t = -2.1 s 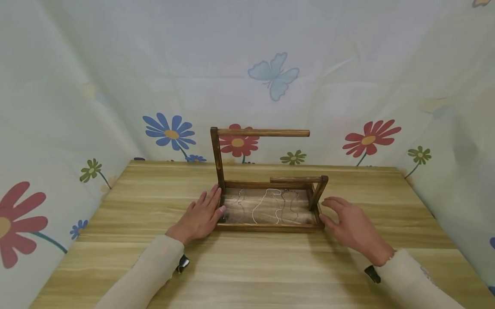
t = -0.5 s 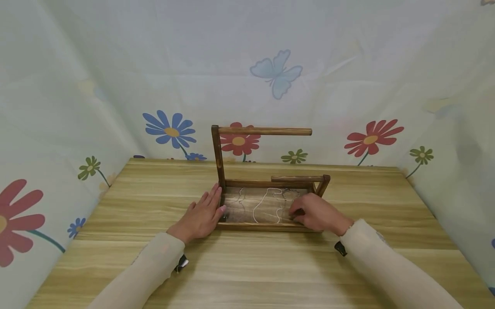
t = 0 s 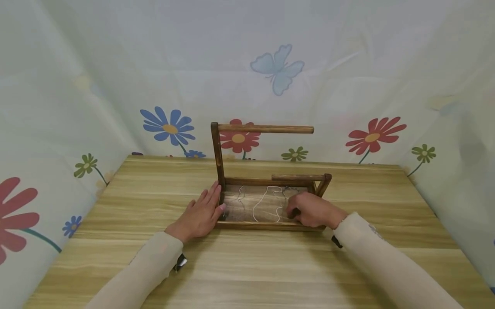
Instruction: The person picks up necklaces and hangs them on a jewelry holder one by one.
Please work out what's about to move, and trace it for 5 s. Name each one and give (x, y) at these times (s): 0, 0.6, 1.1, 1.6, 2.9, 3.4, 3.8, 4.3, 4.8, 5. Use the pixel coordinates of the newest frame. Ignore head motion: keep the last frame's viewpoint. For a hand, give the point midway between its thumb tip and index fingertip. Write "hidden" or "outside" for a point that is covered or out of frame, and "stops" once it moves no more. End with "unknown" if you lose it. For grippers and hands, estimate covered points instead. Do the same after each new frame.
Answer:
right hand: (286, 218) (288, 216) (287, 213) (285, 207) (290, 211) (290, 212) (286, 208) (284, 201) (286, 197) (287, 197)

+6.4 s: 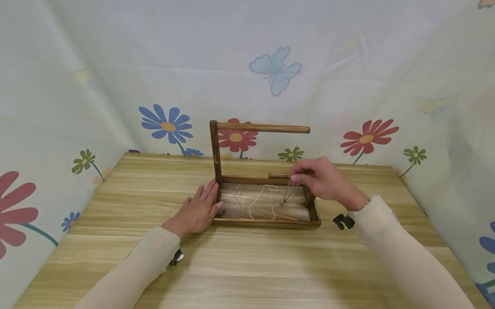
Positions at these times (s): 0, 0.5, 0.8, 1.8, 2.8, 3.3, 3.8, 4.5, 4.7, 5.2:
thin gold necklace with U-shaped pendant: (287, 193) (286, 194) (284, 191) (271, 183) (259, 177) (254, 175) (249, 175) (247, 170) (248, 169) (248, 165)
right hand: (285, 179) (285, 170) (282, 166) (269, 157) (255, 148) (250, 147) (244, 145) (241, 140) (241, 138) (242, 135)

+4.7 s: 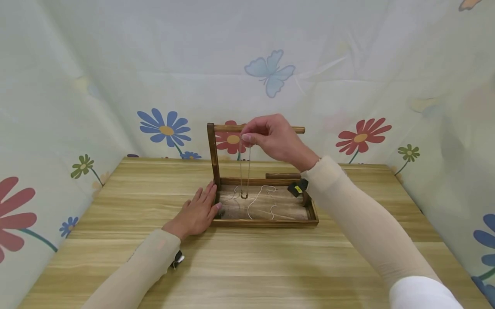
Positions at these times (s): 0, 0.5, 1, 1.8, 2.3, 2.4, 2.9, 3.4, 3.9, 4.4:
thin gold necklace with U-shaped pendant: (245, 169) (245, 165) (250, 163) (265, 161) (272, 160) (273, 160) (280, 159) (286, 158) (294, 155) (302, 155)
right hand: (238, 139) (239, 135) (246, 133) (260, 132) (268, 132) (269, 131) (276, 129) (281, 127) (290, 125) (297, 125)

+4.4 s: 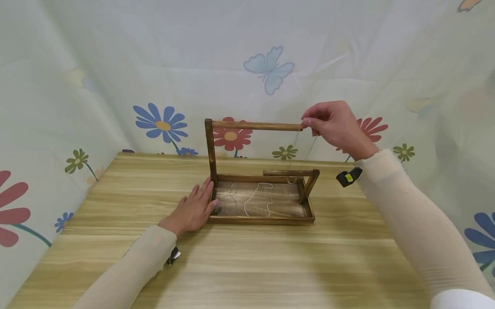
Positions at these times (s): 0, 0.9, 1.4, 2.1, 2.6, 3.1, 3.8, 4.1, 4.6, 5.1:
thin gold necklace with U-shaped pendant: (300, 153) (307, 149) (305, 146) (298, 145) (291, 143) (282, 143) (271, 143) (267, 143) (259, 144) (252, 144)
right hand: (296, 123) (304, 119) (302, 117) (294, 116) (287, 115) (280, 115) (268, 115) (263, 115) (254, 114) (246, 112)

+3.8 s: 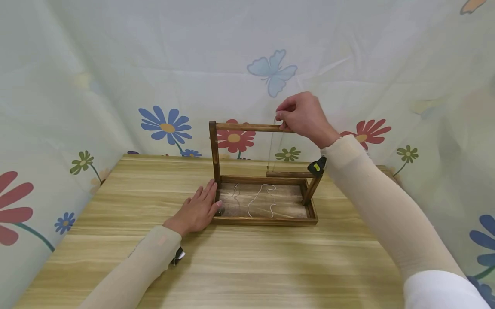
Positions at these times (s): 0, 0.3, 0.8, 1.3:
thin gold necklace with U-shaped pendant: (274, 144) (270, 145) (262, 145) (256, 145)
right hand: (272, 117) (267, 117) (257, 116) (249, 114)

